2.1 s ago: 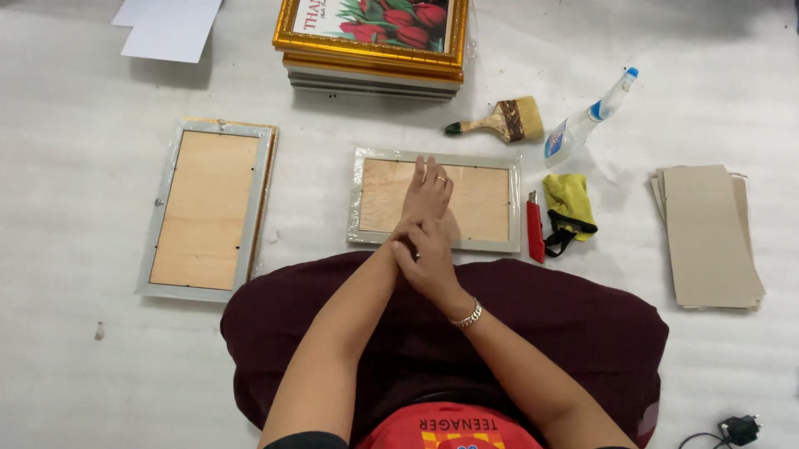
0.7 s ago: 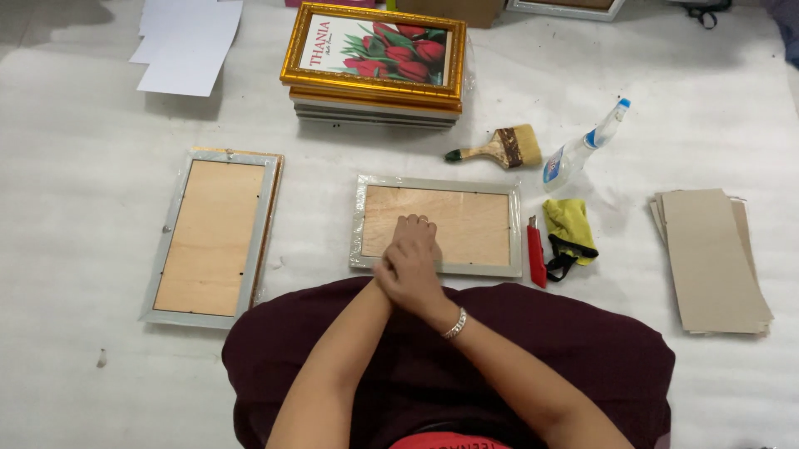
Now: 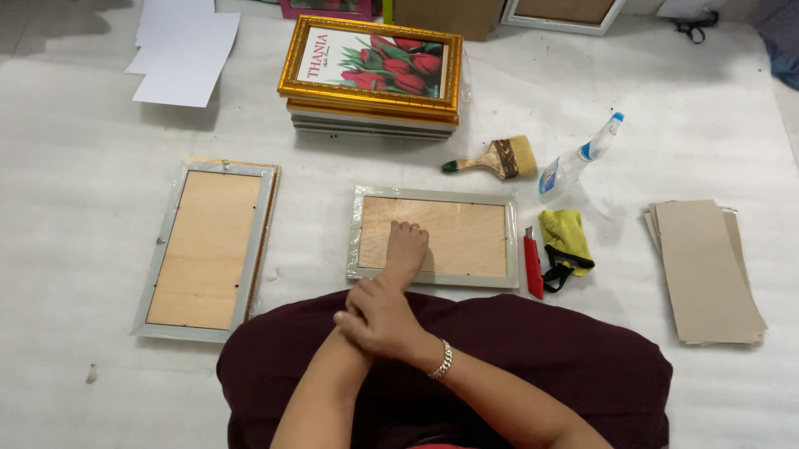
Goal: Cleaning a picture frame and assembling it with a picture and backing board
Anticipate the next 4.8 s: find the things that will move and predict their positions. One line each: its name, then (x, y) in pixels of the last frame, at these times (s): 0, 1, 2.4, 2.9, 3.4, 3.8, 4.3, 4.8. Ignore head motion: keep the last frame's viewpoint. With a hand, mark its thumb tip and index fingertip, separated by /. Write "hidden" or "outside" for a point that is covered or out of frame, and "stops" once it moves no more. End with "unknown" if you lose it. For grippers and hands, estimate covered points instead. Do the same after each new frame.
wide wooden paintbrush: (497, 158) (497, 158) (511, 238) (514, 252) (515, 237) (515, 190) (467, 251) (364, 249)
left hand: (418, 242)/(418, 238) (388, 250)/(378, 234) (367, 246)/(341, 227) (364, 247)/(336, 227) (364, 246)/(337, 226) (363, 245)/(336, 225) (343, 231)/(340, 225) (301, 227)/(319, 226)
right hand: (340, 319)/(357, 313) (459, 226)/(460, 219) (494, 227)/(499, 223) (505, 247)/(502, 242) (499, 225)/(501, 228) (500, 188)/(509, 171) (452, 258)/(447, 242) (350, 255)/(347, 237)

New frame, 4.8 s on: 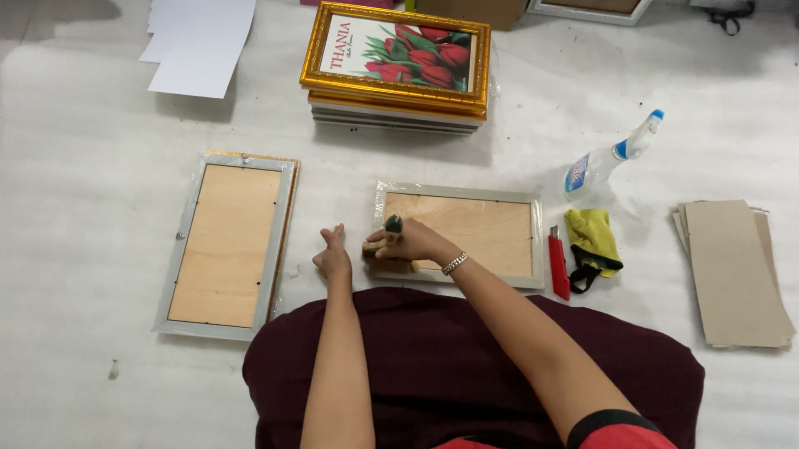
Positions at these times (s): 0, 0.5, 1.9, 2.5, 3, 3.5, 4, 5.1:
wide wooden paintbrush: (391, 249) (403, 202) (518, 200) (528, 181) (485, 190) (442, 200) (414, 207) (499, 225)
left hand: (325, 226)/(342, 224) (329, 225)/(347, 224) (376, 244)/(348, 229) (373, 240)/(344, 224) (373, 240)/(345, 223) (373, 238)/(345, 222) (364, 230)/(346, 223) (362, 230)/(345, 223)
right hand: (378, 257)/(373, 238) (388, 200)/(389, 190) (516, 211)/(510, 199) (516, 193)/(510, 182) (471, 195)/(467, 184) (433, 203)/(426, 193) (406, 210)/(400, 202) (495, 221)/(489, 214)

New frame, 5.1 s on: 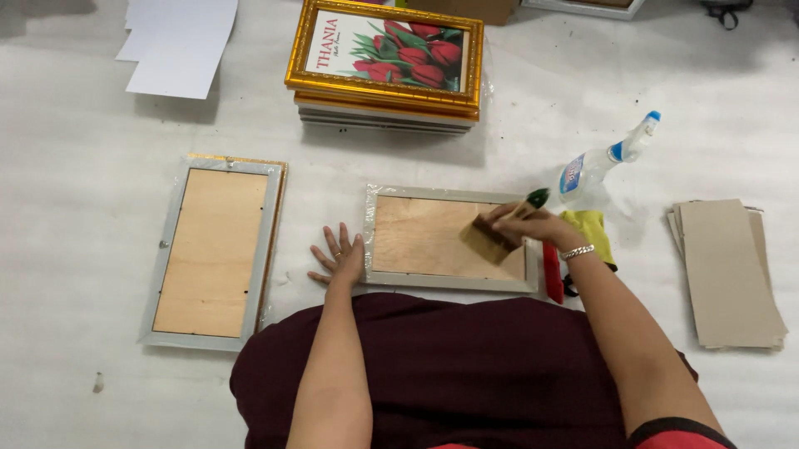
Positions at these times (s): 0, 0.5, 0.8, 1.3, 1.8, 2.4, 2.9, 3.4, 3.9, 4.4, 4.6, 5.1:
gold picture frame with plywood back: (451, 238) (451, 238) (451, 238) (451, 238) (451, 238) (449, 237) (474, 191) (463, 225) (454, 233) stops
wide wooden paintbrush: (498, 231) (519, 250) (533, 152) (503, 150) stops
left hand: (358, 235)/(340, 226) (356, 236)/(336, 227) (365, 238)/(337, 226) (368, 240)/(338, 226) (365, 239)/(337, 224) (361, 239)/(354, 225) (352, 187)/(362, 179) (342, 209)/(352, 214) (368, 244)/(364, 233) (375, 253)/(359, 237) (374, 251)/(354, 233) (373, 236)/(339, 229)
right hand: (495, 227)/(488, 219) (516, 247)/(507, 240) (514, 165)/(520, 151) (480, 166)/(488, 149) (529, 256)/(530, 246) (543, 237)/(547, 231) (590, 199)/(573, 188) (553, 248)/(553, 234) (538, 252)/(542, 242) (531, 258)/(535, 244) (534, 259)/(533, 247) (529, 252)/(536, 249)

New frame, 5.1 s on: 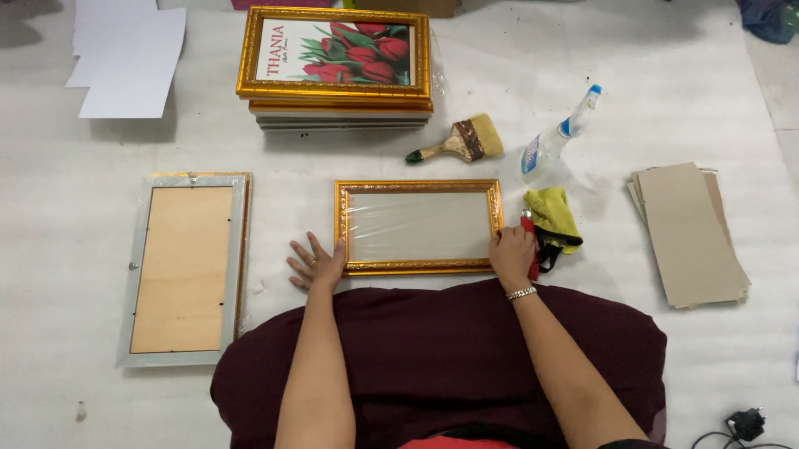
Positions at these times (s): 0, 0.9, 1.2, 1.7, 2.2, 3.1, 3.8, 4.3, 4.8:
wide wooden paintbrush: (463, 141) (471, 144) (488, 183) (498, 216) (501, 188) (358, 234) (357, 155) (414, 189) (472, 232)
right hand: (496, 237)/(503, 233) (450, 154)/(448, 145) (486, 160)/(494, 156) (494, 194)/(502, 187) (501, 169)/(506, 157) (354, 229)/(351, 218) (351, 162)/(352, 149) (417, 193)/(413, 181) (476, 217)/(473, 208)

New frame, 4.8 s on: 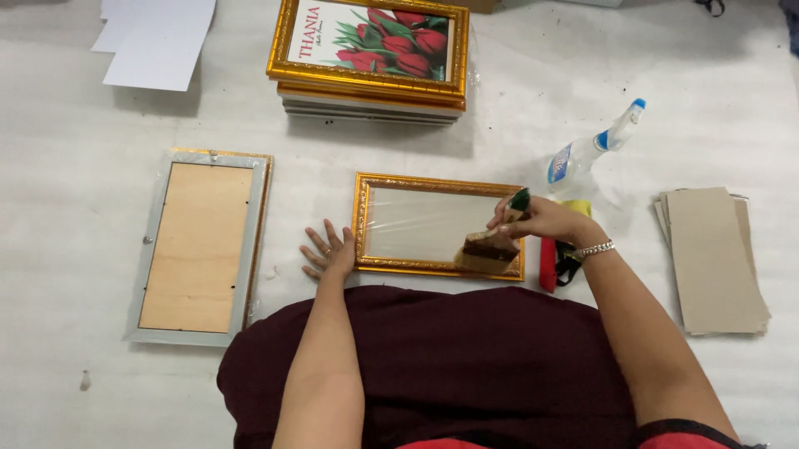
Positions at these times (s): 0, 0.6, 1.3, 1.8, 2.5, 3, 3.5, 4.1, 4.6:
wide wooden paintbrush: (494, 239) (438, 221) (425, 156) (383, 186) (447, 178) (512, 194) (361, 204) (547, 226) (373, 233)
right hand: (501, 225)/(498, 215) (440, 210)/(440, 203) (418, 160)/(421, 147) (384, 169)/(387, 159) (455, 165)/(466, 159) (505, 195)/(511, 185) (362, 202)/(369, 192) (535, 230)/(539, 224) (381, 231)/(389, 223)

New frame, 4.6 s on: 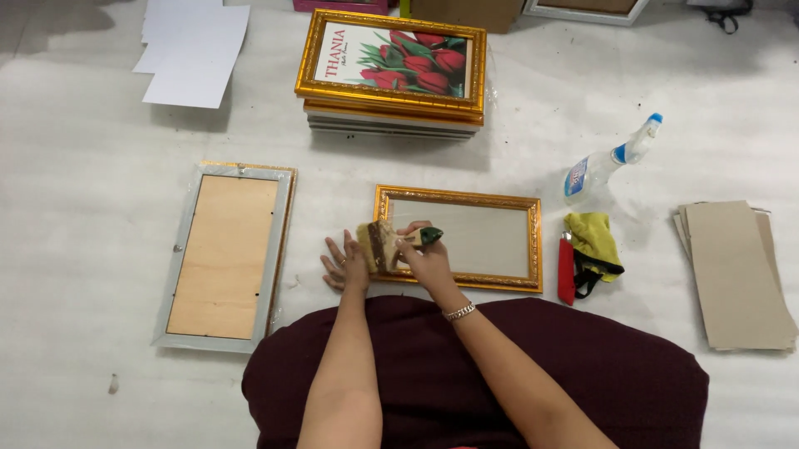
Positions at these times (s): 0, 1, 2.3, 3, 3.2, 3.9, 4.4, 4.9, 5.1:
wide wooden paintbrush: (391, 243) (546, 184) (516, 156) stops
clear spray bottle with blue nozzle: (605, 163) (605, 163) (578, 232) (516, 273) (507, 270) (593, 163) stops
yellow cloth with black trim: (593, 248) (593, 248) (593, 248) (593, 248) (593, 248) (593, 248) (607, 235) (409, 229) (393, 239)
left hand: (352, 239)/(345, 231) (365, 237)/(343, 234) (371, 238)/(342, 236) (370, 238)/(341, 234) (370, 238)/(342, 234) (372, 236)/(343, 233) (372, 236)/(344, 233) (362, 240)/(341, 238) (360, 241)/(341, 237)
right hand: (399, 242)/(407, 233) (545, 191)/(549, 182) (566, 188)/(573, 170) (475, 248)/(487, 251) (464, 245)/(473, 249) (581, 150)/(616, 145) (609, 233)/(619, 220) (415, 243)/(405, 234) (395, 258)/(389, 244)

